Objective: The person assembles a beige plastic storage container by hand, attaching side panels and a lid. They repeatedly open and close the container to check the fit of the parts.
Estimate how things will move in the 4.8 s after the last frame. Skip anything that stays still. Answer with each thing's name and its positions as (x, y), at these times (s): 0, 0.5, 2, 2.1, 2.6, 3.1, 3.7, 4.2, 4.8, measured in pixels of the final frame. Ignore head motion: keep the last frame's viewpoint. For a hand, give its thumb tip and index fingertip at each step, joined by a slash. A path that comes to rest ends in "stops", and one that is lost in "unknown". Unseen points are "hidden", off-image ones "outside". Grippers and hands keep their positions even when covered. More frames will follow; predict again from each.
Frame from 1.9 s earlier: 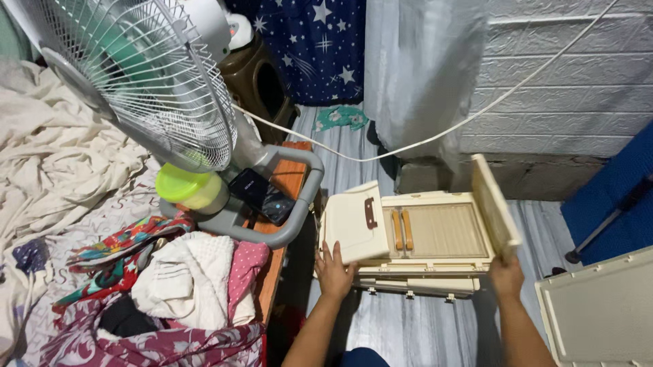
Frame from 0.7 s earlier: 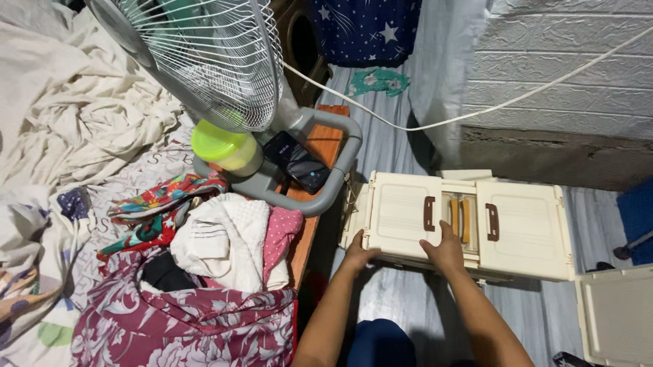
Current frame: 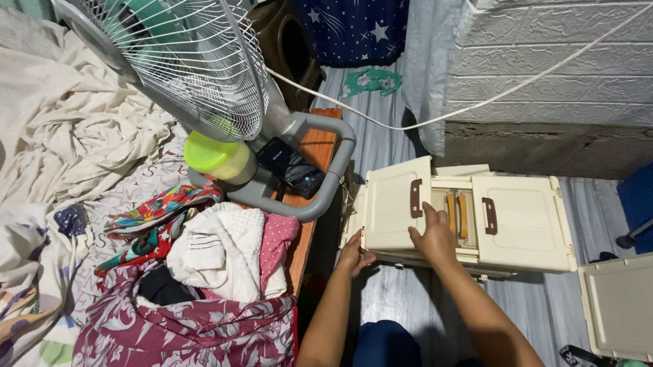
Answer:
beige folding storage container with hinged side panels: (459, 220) (459, 222) (443, 224) (445, 225) (462, 229) (454, 225) (448, 221) (455, 220) (453, 220)
left hand: (359, 235)/(364, 228) (390, 255)/(366, 225) (370, 246)/(354, 231) (370, 247)/(355, 230) (397, 240)/(389, 208) (393, 214)/(388, 196) (393, 214)/(386, 197) (368, 209)/(363, 189) (352, 213)/(352, 185)
right hand: (410, 230)/(426, 204) (390, 224)/(396, 199) (521, 252)/(527, 237) (534, 258)/(538, 233) (558, 259)/(566, 237) (559, 252)/(569, 228) (542, 226)/(545, 214) (468, 228)/(471, 217) (357, 253)/(356, 222)

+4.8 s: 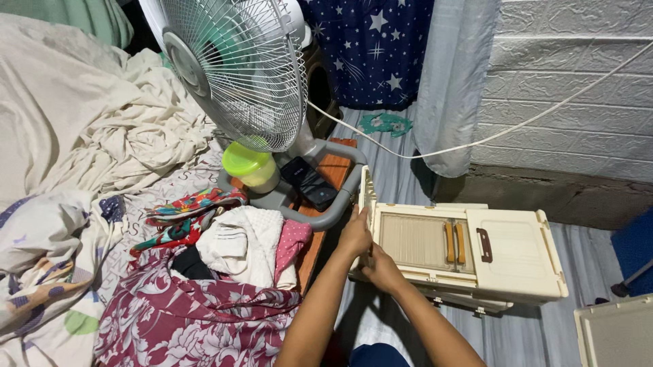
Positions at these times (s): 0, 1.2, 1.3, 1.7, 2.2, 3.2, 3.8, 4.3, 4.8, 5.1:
beige folding storage container with hinged side panels: (455, 246) (456, 251) (456, 250) (456, 251) (455, 251) (467, 250) stops
left hand: (362, 230)/(365, 206) (382, 236)/(378, 208) (379, 239)/(376, 213) (374, 247)/(373, 214) (367, 231)/(366, 205) (385, 220)/(385, 199) (417, 241)/(412, 225) (427, 247)/(426, 225) (461, 256)/(461, 226) (480, 260)/(482, 229)
right hand: (364, 269)/(365, 240) (385, 269)/(387, 236) (388, 270)/(391, 238) (414, 281)/(413, 253) (425, 286)/(421, 262) (448, 271)/(450, 260) (468, 281)/(467, 253) (480, 275)/(470, 255) (514, 268)/(512, 260) (541, 271)/(538, 260)

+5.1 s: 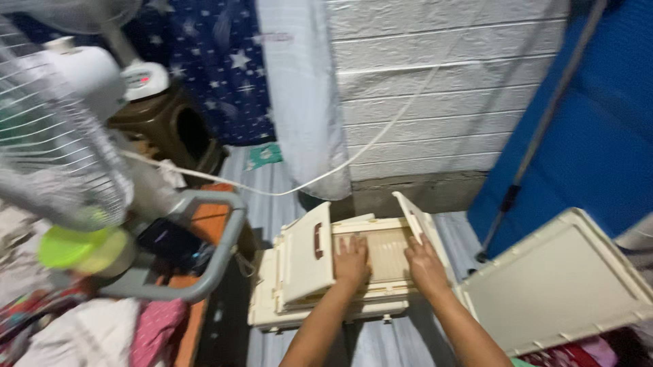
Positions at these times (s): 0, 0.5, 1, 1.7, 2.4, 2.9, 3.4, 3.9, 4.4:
left hand: (368, 266)/(363, 236) (369, 274)/(370, 248) (364, 275)/(362, 260) stops
right hand: (412, 261)/(407, 252) (426, 251)/(423, 244) (456, 247)/(448, 234) (464, 243)/(460, 233) (455, 242)/(446, 223) (474, 230)/(466, 214) (478, 230)/(469, 218) (460, 234)/(451, 220) (449, 232)/(448, 226)

